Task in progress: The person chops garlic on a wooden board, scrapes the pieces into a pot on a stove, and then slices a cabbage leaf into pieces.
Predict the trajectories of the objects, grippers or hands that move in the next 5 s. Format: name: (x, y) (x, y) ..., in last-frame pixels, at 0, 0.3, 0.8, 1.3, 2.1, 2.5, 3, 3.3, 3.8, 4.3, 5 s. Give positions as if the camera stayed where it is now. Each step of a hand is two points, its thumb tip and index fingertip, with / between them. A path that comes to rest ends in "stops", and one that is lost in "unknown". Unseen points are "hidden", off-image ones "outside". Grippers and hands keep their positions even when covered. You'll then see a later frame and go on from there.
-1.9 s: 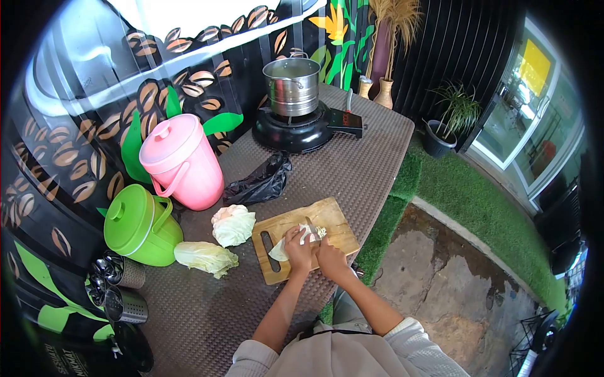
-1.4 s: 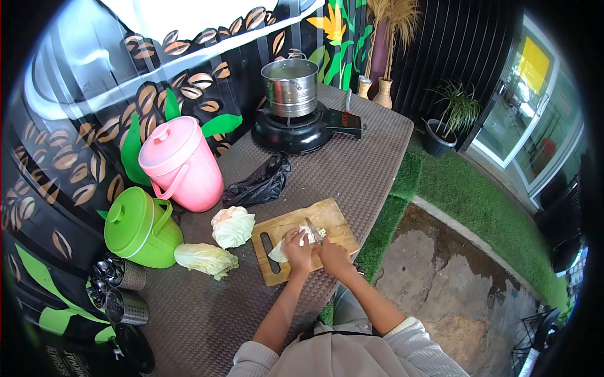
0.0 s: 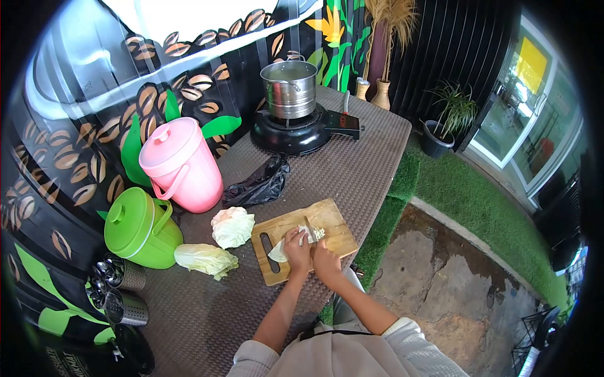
right hand: (315, 253)/(323, 247) (318, 258)/(324, 253) (315, 251)/(321, 245) (318, 255)/(323, 247) (316, 262)/(322, 255) (319, 265)/(324, 257) (317, 259)/(324, 253) (316, 253)/(320, 247) (319, 258)/(323, 254) (317, 264)/(322, 256) (317, 253)/(320, 245)

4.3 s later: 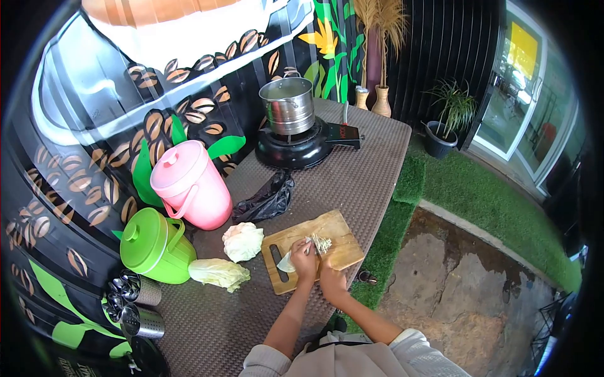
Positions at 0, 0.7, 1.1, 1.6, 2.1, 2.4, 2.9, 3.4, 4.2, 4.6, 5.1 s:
kitchen knife: (315, 246) (315, 243) (317, 241) (319, 242) (324, 246) (325, 250) (327, 250) (324, 246) (322, 244) stops
right hand: (325, 272)/(329, 265) (324, 262)/(327, 254) (325, 260)/(328, 254) (325, 258)/(333, 251) (332, 262)/(338, 260) (332, 266)/(338, 265) (332, 265)/(339, 263) (329, 265)/(334, 260) (328, 267)/(333, 254) (327, 262)/(331, 255) (323, 267)/(328, 262)

